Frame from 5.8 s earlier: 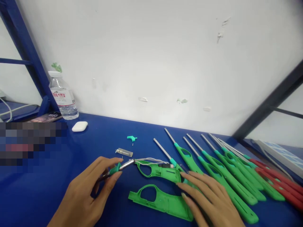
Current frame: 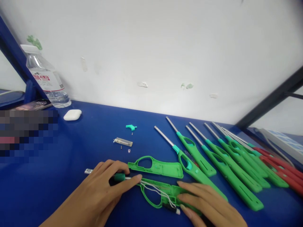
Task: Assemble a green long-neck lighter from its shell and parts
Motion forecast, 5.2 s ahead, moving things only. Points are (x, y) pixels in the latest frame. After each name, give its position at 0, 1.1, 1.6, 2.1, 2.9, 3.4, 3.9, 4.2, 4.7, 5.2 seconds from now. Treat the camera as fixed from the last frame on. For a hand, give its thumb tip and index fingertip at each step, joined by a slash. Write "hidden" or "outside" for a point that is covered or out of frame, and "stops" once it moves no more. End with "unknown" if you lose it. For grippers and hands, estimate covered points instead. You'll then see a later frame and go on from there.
left hand: (117, 180)/(143, 176) (116, 180)/(142, 177) (118, 181)/(141, 176) (119, 181)/(142, 176) (122, 185)/(140, 178) (122, 184)/(141, 177) (121, 184)/(140, 176) (128, 186)/(141, 174) (121, 184)/(139, 176) (121, 184)/(140, 177)

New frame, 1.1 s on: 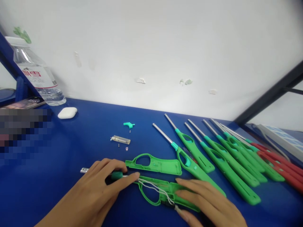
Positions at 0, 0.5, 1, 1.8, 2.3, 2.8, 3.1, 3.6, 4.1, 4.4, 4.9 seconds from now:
left hand: (113, 179)/(139, 175) (115, 179)/(138, 174) (116, 179)/(139, 174) (119, 183)/(138, 176) (119, 183)/(138, 175) (118, 182)/(137, 174) (125, 185)/(138, 172) (118, 183)/(137, 174) stops

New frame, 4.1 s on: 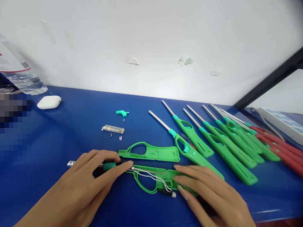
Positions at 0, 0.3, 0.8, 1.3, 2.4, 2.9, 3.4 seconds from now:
left hand: (111, 174)/(132, 165) (109, 175)/(131, 165) (109, 175)/(132, 165) (107, 175)/(131, 165) (108, 178)/(130, 165) (107, 177)/(129, 164) (103, 178)/(128, 166)

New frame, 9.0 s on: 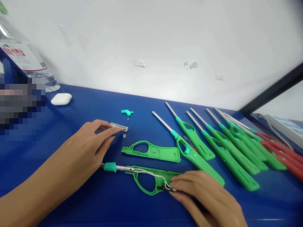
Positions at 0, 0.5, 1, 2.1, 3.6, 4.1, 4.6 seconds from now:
small teal plastic trigger: (127, 112) (127, 112) (127, 112) (153, 146) (142, 132) (137, 131) (137, 131)
left hand: (112, 136)/(123, 129) (106, 128)/(113, 124) (105, 127)/(110, 125) (131, 136)/(151, 138) (134, 132)/(142, 129) (129, 124)/(133, 124) (123, 119)/(126, 120)
right hand: (174, 190)/(171, 188) (175, 191)/(170, 189) (174, 190)/(171, 188) (172, 188)/(170, 188) (252, 176)/(242, 167) (210, 170)/(207, 163) (212, 169)/(204, 166)

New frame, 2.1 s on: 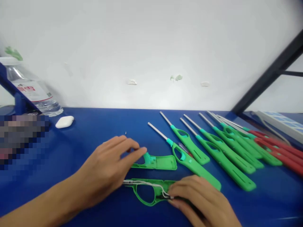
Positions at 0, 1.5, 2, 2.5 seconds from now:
small teal plastic trigger: (149, 158) (139, 145) (135, 144) (135, 144)
left hand: (128, 151)/(146, 150) (131, 146)/(138, 143) (127, 139)/(131, 138) (122, 134)/(125, 134)
right hand: (172, 198)/(169, 197) (242, 176)/(235, 169) (207, 175)/(203, 168) (208, 174)/(202, 172)

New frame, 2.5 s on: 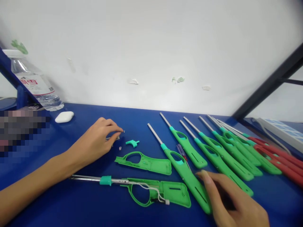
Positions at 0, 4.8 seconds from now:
assembled green long-neck lighter: (181, 166) (186, 162)
small screwdriver with purple and red handle: (182, 152) (297, 188)
left hand: (120, 132)/(123, 133) (204, 191)/(227, 192)
right hand: (204, 177)/(198, 175) (281, 172)/(258, 166)

